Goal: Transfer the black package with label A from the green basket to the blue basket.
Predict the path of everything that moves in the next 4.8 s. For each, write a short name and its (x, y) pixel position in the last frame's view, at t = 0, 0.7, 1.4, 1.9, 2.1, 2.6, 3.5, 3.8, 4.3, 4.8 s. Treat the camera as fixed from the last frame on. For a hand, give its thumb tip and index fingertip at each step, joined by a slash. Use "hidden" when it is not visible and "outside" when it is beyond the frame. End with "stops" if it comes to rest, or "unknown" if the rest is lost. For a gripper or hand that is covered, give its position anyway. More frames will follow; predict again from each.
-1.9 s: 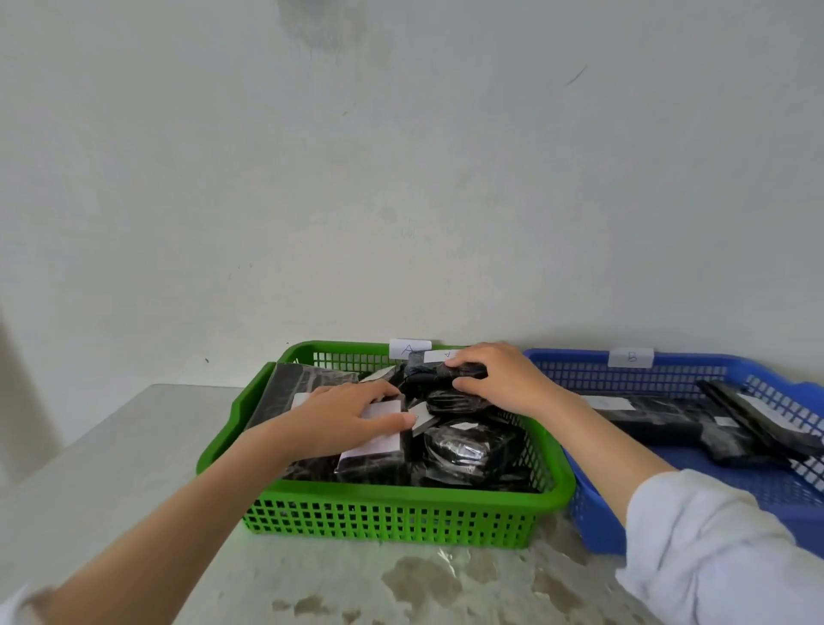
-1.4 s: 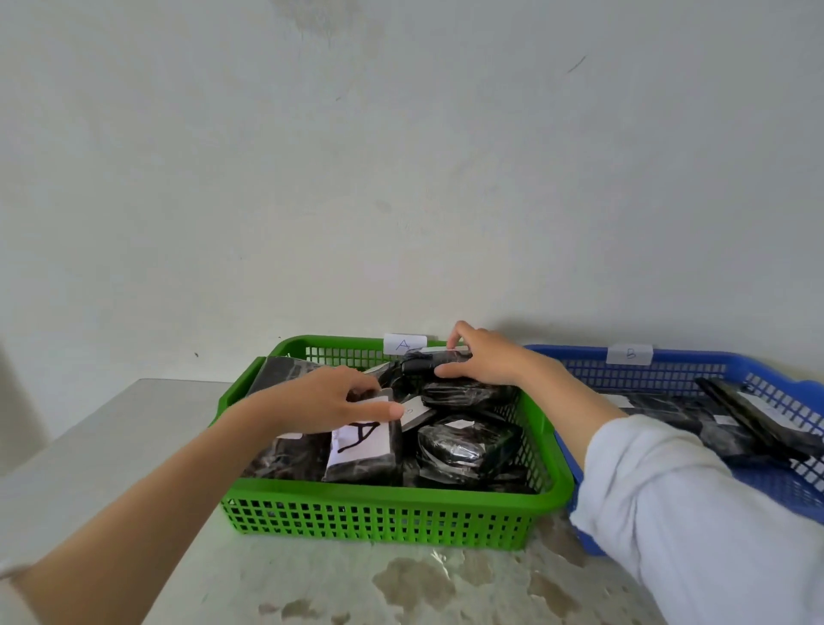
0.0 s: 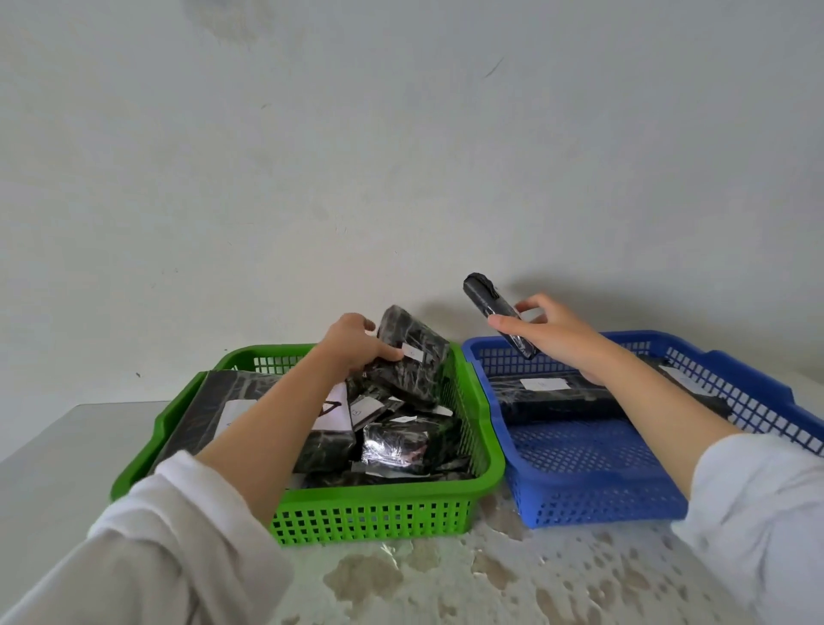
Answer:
black box with large hand-drawn A label: (331, 425) (331, 425) (317, 429) (286, 337) (304, 355) (286, 346) stops
flat rectangular black package labeled A: (500, 314) (400, 384) (407, 384) stops
square black package with small B label: (412, 354) (301, 290) (484, 314) (412, 320) (411, 321) (432, 326) (606, 383) (616, 415) (574, 443) (564, 442)
small black box with white B label: (367, 410) (367, 410) (367, 410) (367, 410) (367, 410) (368, 411) (518, 354) (529, 357) stops
left hand: (405, 355)/(376, 334) (281, 276)/(272, 275) (346, 379)/(325, 364) (301, 342)/(324, 305) (327, 363)/(336, 344) (382, 411)/(343, 410) (509, 327)/(481, 306) (521, 338)/(491, 316) stops
right hand: (489, 313)/(506, 307) (391, 353)/(414, 368) (498, 315)/(502, 315) (430, 311)/(441, 309) (428, 311)/(439, 307) (451, 314)/(465, 307) (624, 360)/(634, 355) (628, 396)/(633, 385) (564, 436)/(561, 402) (578, 462)/(591, 454)

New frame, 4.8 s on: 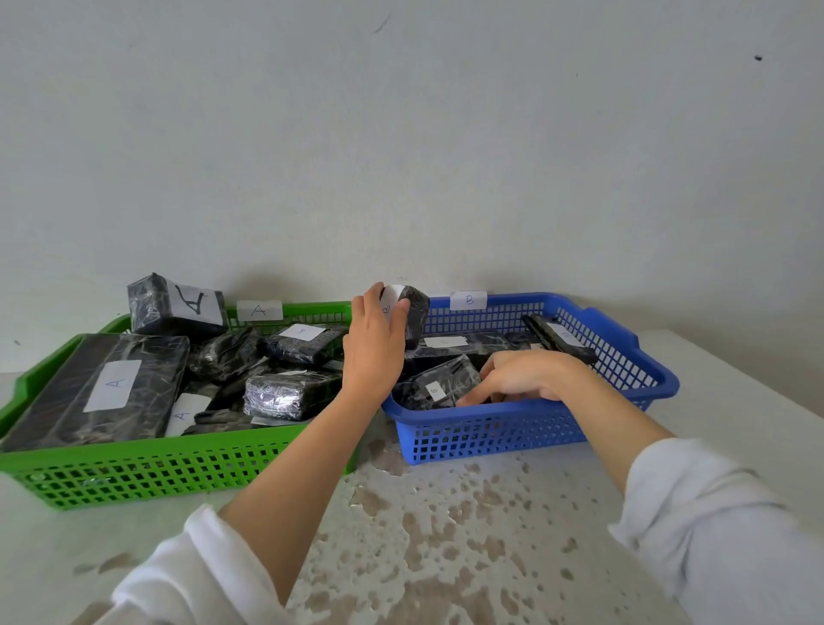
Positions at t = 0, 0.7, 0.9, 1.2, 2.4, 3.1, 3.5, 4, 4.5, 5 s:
small black box with white B label: (406, 312) (424, 317) (445, 329) (459, 355) hidden (418, 360) stops
shiny rectangular black package with small B label: (290, 394) (290, 394) (290, 394) (290, 394) (284, 379) (388, 307) (390, 306) (383, 302) (477, 274) (658, 283)
long ridged black package labeled B: hidden hidden hidden hidden hidden (281, 417) (281, 417) (273, 414) (314, 289) (556, 343)
left hand: (403, 296)/(380, 278) (433, 306)/(412, 280) (450, 324)/(433, 292) (385, 337)/(366, 335) (275, 390)/(273, 341) (339, 307)/(333, 305) (307, 376)/(300, 378) (302, 410)/(302, 409) (327, 264)/(324, 273) (548, 328)/(538, 331)
right hand: (456, 405)/(475, 400) (462, 276)/(448, 299) (452, 309)/(449, 303) (468, 337)/(460, 331) (297, 345)/(317, 319) (407, 288)/(409, 304) (409, 291)/(411, 307) (404, 289)/(406, 302) (497, 261)/(497, 279) (682, 273)/(677, 285)

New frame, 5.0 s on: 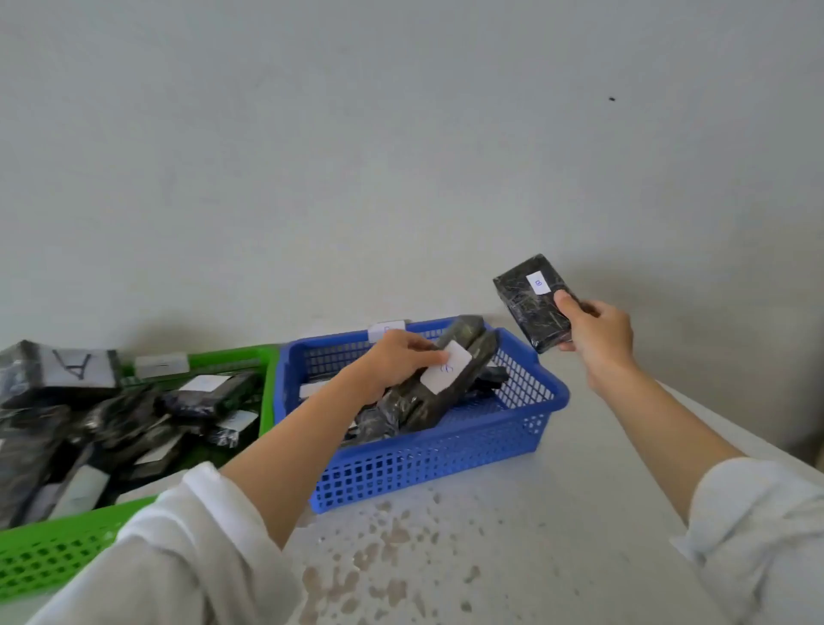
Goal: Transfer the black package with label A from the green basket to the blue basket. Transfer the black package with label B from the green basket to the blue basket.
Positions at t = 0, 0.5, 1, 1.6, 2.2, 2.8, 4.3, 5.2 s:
flat rectangular black package labeled A: (211, 393) (211, 393) (211, 393) (211, 393) (211, 393) (187, 399) (231, 314) (193, 423)
shiny rectangular black package with small B label: (539, 302) (525, 316) (410, 354) (387, 348) (339, 361) (363, 359) stops
long ridged black package labeled B: (444, 370) (472, 413) (453, 420) stops
small shiny black packet labeled B: (234, 428) (234, 428) (234, 428) (234, 428) (234, 428) (234, 428) (166, 375) (59, 409)
left hand: (446, 354)/(441, 357) (478, 406)/(476, 407) (301, 374)/(278, 367) (284, 372)/(282, 384) (285, 369)/(286, 379) (116, 441)/(111, 434) (184, 390)/(164, 376) (86, 404)/(50, 417)
right hand: (558, 291)/(558, 302) (547, 306)/(546, 316) (424, 334)/(429, 336) (392, 333)/(400, 336) (340, 350)/(368, 345) (176, 400)/(206, 365) (237, 317)/(274, 303) (154, 452)/(173, 433)

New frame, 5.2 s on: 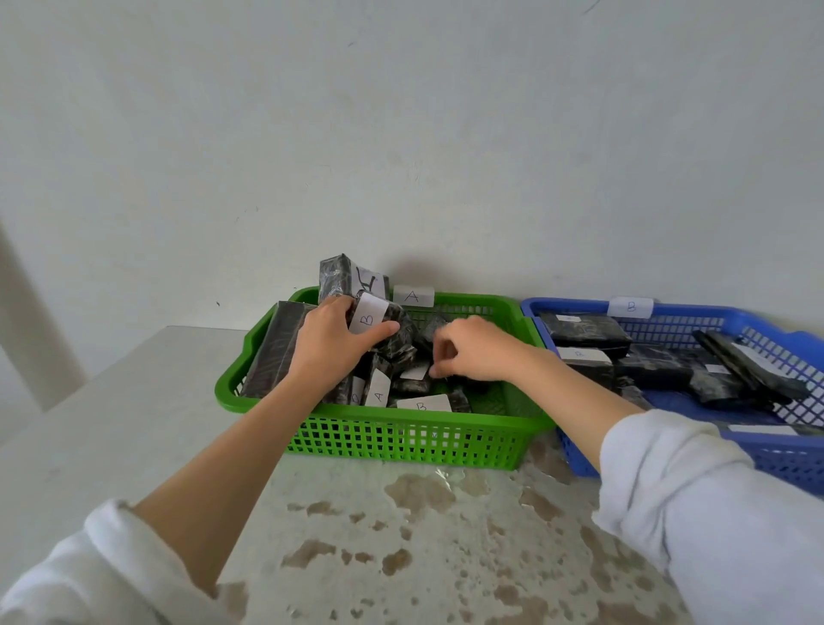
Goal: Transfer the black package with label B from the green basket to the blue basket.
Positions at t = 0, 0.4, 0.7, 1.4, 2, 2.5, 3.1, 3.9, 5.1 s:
small shiny black packet labeled B: (375, 317) (385, 326) (390, 306) (594, 311) (594, 314) (595, 315) (595, 315) (594, 316) (634, 370)
slim flat black package labeled B: (429, 405) (429, 400) (475, 339) (694, 334) (718, 350) (708, 358) (707, 353) (748, 350) (758, 350)
left hand: (397, 318)/(363, 322) (405, 327)/(368, 329) (416, 309)/(380, 306) (613, 318)/(571, 295) (612, 322)/(570, 300) (612, 324)/(571, 300) (614, 324)/(571, 301) (614, 325)/(570, 302) (569, 352)/(529, 313)
right hand: (427, 372)/(437, 360) (433, 401)/(439, 382) (476, 324)/(481, 316) (714, 330)/(736, 322) (719, 349)/(741, 346) (698, 385)/(715, 358) (718, 372)/(694, 352) (776, 372)/(771, 373) (636, 361)/(638, 359)

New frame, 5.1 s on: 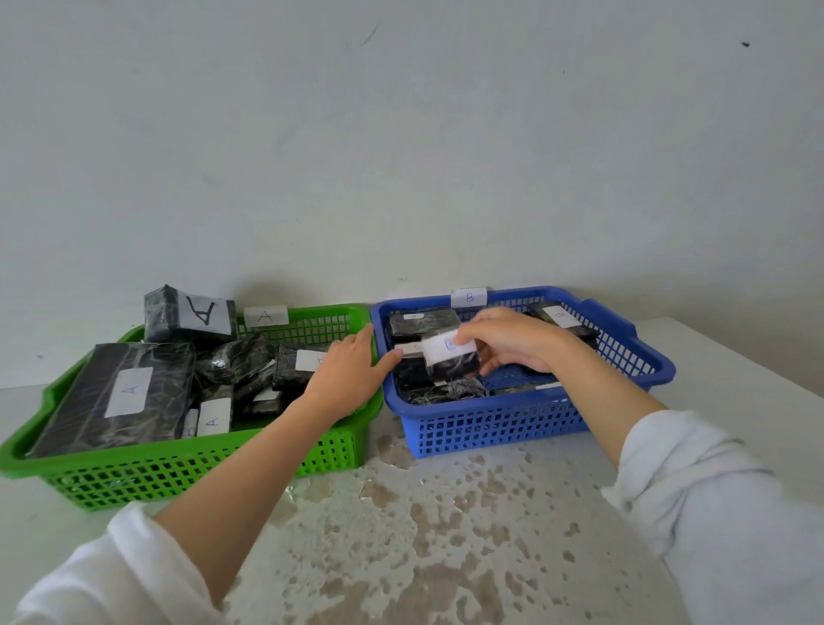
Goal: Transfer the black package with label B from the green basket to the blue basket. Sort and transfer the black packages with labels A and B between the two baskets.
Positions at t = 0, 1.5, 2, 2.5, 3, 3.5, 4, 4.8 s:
flat rectangular black package labeled A: (303, 367) (269, 329) (347, 279) (329, 295) (346, 275) (323, 300) (322, 300) (316, 320)
small shiny black packet labeled B: (451, 354) hidden (418, 375) stops
small narrow black package labeled A: hidden (261, 392) (287, 393) (313, 393) (339, 393) (332, 407) stops
left hand: (400, 348)/(370, 317) (257, 345)/(247, 305) (311, 377)/(304, 401) (301, 422)/(311, 430) (326, 381)/(336, 370) (290, 420)/(265, 393) (299, 409)/(291, 397) (283, 390)/(271, 387)
right hand: (454, 346)/(460, 344) (294, 357)/(283, 296) (361, 316)/(373, 255) (343, 333)/(357, 272) (353, 315)/(379, 261) (334, 337)/(356, 281) (332, 337)/(358, 284) (313, 334)/(358, 304)

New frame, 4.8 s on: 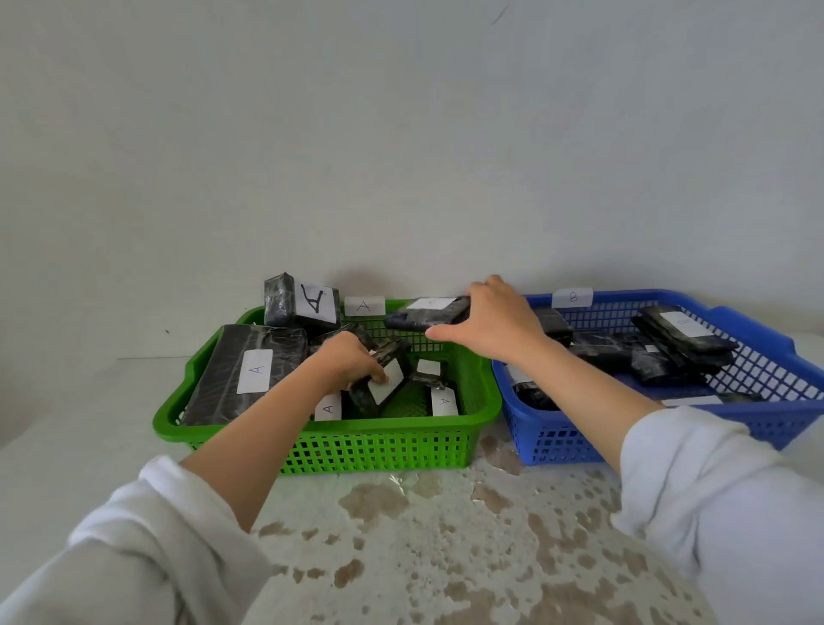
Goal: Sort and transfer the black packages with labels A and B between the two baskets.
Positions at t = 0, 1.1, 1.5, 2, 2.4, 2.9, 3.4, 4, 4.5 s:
flat rectangular black package labeled A: (429, 313) (439, 368) stops
flat dark pouch with large B label: (382, 380) (387, 314) (427, 338) (433, 334) (451, 320) (519, 286) (663, 305) (597, 376) (577, 381)
long black wrapped bundle with small label: (389, 350) (389, 350) (381, 350) (387, 337) (412, 309) (485, 293) (547, 284) (545, 277) (552, 278)
left hand: (387, 381)/(373, 377) (375, 311)/(378, 318) (389, 371)/(375, 345) (387, 342)/(380, 341) (404, 310)/(403, 290) (445, 287)/(436, 246) (533, 276)/(467, 245) (529, 276)/(474, 234) (535, 275)/(488, 233)
right hand: (423, 328)/(464, 299) (390, 301)/(392, 303) (430, 319)/(439, 327) (436, 314)/(447, 304) (454, 276)/(452, 305) (504, 300)/(506, 295) (663, 299)/(665, 286) (601, 378)/(599, 346) (573, 373)/(583, 364)

